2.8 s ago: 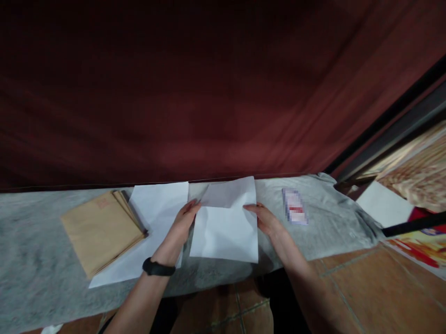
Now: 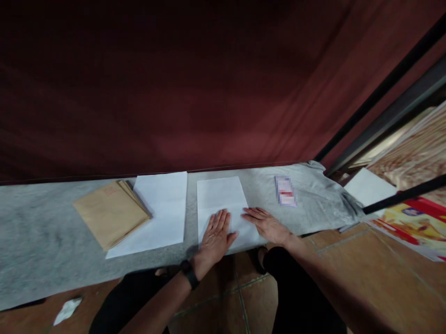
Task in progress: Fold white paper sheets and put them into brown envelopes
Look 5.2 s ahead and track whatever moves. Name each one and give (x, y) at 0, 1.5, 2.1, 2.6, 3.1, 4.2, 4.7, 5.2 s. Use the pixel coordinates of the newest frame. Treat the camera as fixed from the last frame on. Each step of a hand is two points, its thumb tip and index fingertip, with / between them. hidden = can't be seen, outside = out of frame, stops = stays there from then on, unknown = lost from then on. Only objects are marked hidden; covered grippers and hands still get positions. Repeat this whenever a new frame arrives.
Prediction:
white paper sheet: (224, 212) (224, 213) (224, 214) (223, 211) (224, 212) (223, 201) stops
left hand: (235, 235)/(230, 216) (219, 195)/(218, 184) (208, 192)/(203, 184) (228, 241)/(225, 222) (220, 249)/(226, 232) (221, 231)/(218, 213) (222, 218)/(222, 202) (223, 212)/(219, 198)
right hand: (259, 224)/(244, 217) (221, 191)/(221, 183) (238, 186)/(241, 177) (228, 224)/(227, 209) (242, 218)/(243, 205) (229, 221)/(231, 206) (238, 209)/(239, 197) (232, 209)/(234, 196)

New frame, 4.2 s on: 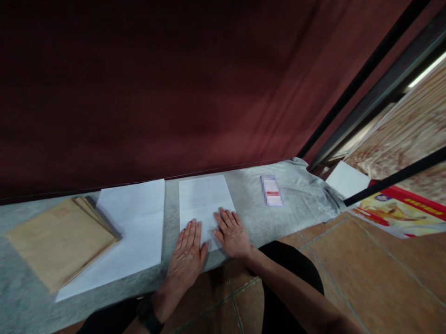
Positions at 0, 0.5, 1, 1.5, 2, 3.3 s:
left hand: (206, 244)/(201, 224) (206, 230)/(205, 211) (208, 222)/(202, 206) (202, 204)/(197, 192) (203, 192)/(199, 182) (207, 246)/(207, 228)
right hand: (215, 231)/(215, 214) (223, 216)/(224, 203) (217, 217)/(219, 202) (221, 196)/(221, 186) (214, 196)/(217, 185) (229, 225)/(226, 210)

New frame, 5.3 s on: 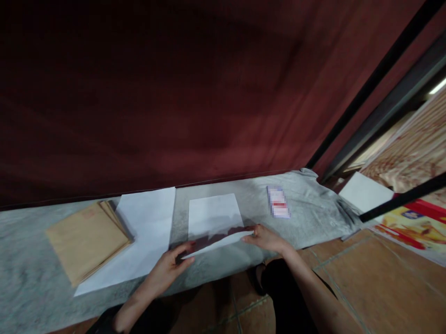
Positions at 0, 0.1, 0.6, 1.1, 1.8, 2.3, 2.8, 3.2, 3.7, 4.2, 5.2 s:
white paper sheet: (217, 226) (217, 227) (214, 218) (214, 214) stops
left hand: (194, 255)/(198, 250) (194, 250)/(197, 246) (193, 226)/(190, 235) (191, 216)/(191, 221) (192, 215)/(190, 217) (192, 215)/(190, 217) (191, 217)/(189, 215) (218, 216)/(213, 204) (206, 216)/(200, 205) (215, 212)/(213, 201) (200, 220)/(194, 209)

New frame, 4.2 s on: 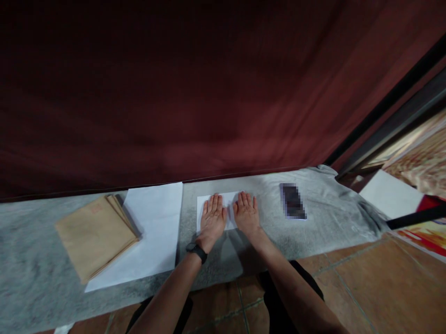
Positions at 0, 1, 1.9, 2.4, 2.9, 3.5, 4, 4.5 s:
white paper sheet: (224, 212) (222, 212) (223, 212) (222, 211) (221, 204) (221, 220) (219, 224) (221, 223)
left hand: (224, 210)/(221, 197) (208, 218)/(202, 206) (206, 224)/(201, 211) (205, 218)/(201, 217) (197, 206)/(202, 210) (203, 223)/(195, 203) (206, 220)/(200, 203) (220, 226)/(209, 212)
right hand: (233, 205)/(236, 195) (238, 206)/(242, 194) (233, 212)/(237, 198) (234, 211)/(238, 198) (230, 213)/(224, 200) (255, 203)/(253, 193) (224, 224)/(223, 210) (230, 220)/(230, 207)

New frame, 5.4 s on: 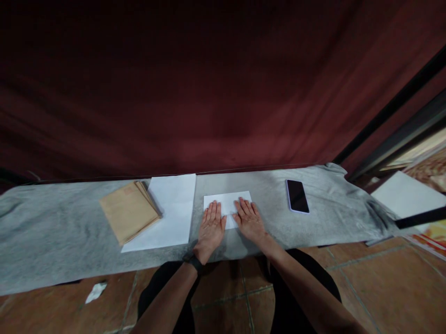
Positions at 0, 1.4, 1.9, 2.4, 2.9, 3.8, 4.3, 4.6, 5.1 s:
left hand: (223, 218)/(219, 205) (218, 209)/(213, 197) (215, 210)/(210, 198) (229, 220)/(226, 206) (227, 220)/(224, 205) (223, 220)/(234, 205) (227, 229)/(245, 228) (222, 231)/(236, 227) (213, 231)/(225, 228)
right hand: (235, 216)/(236, 203) (233, 206)/(235, 194) (246, 206)/(251, 194) (238, 213)/(239, 200) (252, 204)/(253, 198) (238, 213)/(239, 211) (258, 201)/(256, 199) (237, 213)/(230, 209) (236, 207)/(233, 197)

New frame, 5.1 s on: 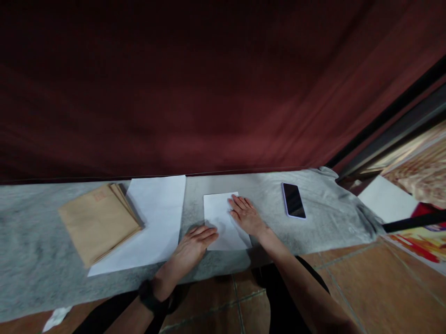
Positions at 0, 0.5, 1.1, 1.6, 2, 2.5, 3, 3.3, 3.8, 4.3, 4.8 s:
white paper sheet: (225, 221) (224, 223) (225, 222) (225, 222) (224, 217) (225, 213) stops
left hand: (205, 242)/(219, 239) (202, 239)/(218, 231) (216, 219)/(212, 203) (215, 258)/(224, 239) (209, 238)/(214, 237) (207, 216)/(203, 225) (209, 210)/(207, 216) (207, 209)/(207, 214) (208, 209)/(205, 209) stops
right hand: (232, 214)/(227, 202) (227, 230)/(223, 213) (236, 223)/(233, 208) (234, 263)/(227, 236) (241, 246)/(230, 235) (240, 211)/(237, 213) (237, 206)/(241, 207) (237, 204)/(242, 202) (227, 211)/(227, 200) (223, 217)/(224, 202) (222, 217)/(224, 202)

